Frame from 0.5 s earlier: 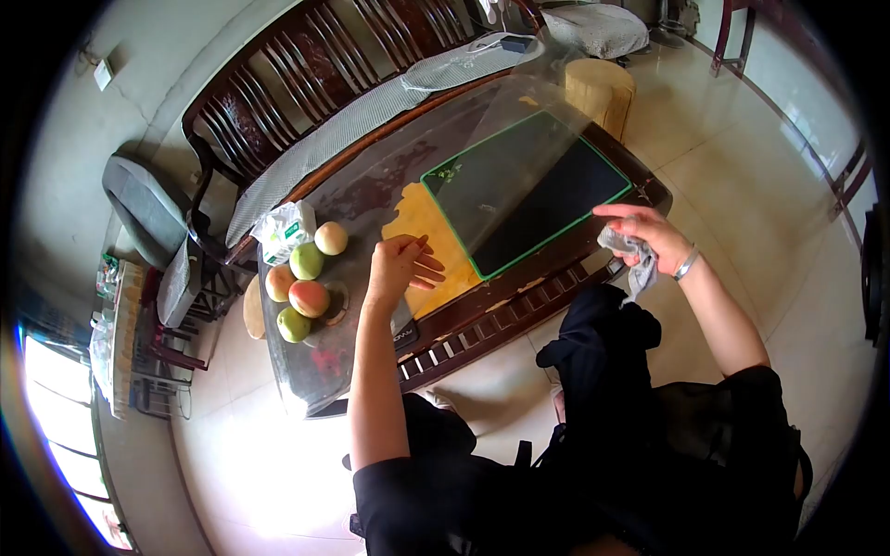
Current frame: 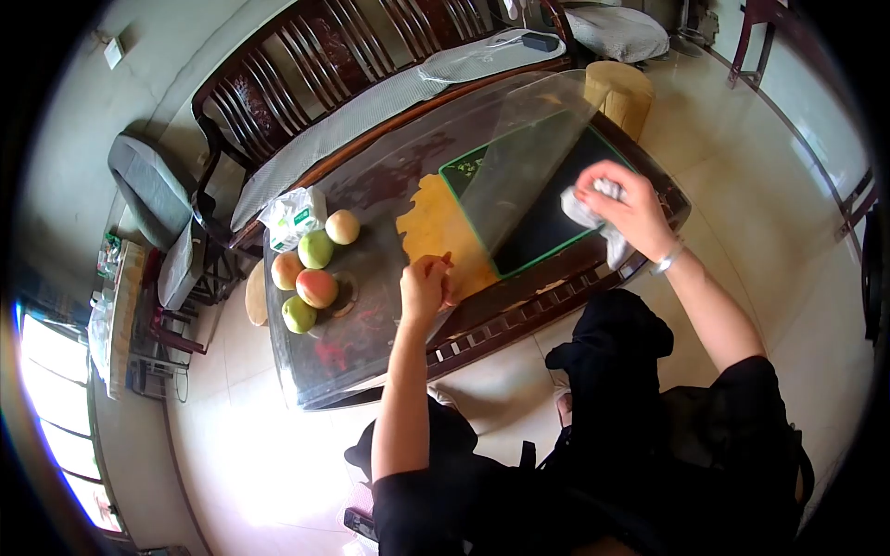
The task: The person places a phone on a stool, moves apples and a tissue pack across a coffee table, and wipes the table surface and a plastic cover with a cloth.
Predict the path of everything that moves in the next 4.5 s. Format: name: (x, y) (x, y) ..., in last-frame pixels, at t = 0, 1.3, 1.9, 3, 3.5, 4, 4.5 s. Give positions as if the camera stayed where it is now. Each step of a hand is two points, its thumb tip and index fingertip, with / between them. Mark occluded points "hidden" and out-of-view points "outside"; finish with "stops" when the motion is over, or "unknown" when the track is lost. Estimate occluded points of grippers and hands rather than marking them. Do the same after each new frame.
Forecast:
white-grey wiping cloth: (595, 215) (502, 201) (500, 207) (586, 263) (589, 275) (519, 263) (486, 376)
transparent plastic table cover: (438, 215) (435, 238) (431, 239) (450, 237) stops
left hand: (441, 260)/(450, 269) (488, 313)/(470, 278) (488, 314)/(465, 275) (536, 317)/(536, 280) (536, 346)/(537, 323) (485, 341)/(441, 287) (460, 436)/(444, 386)
right hand: (583, 195)/(583, 192) (499, 197)/(501, 190) (471, 197)/(472, 192) (582, 257)/(576, 247) (587, 271)/(576, 260) (528, 274)/(524, 264) (494, 382)/(484, 377)

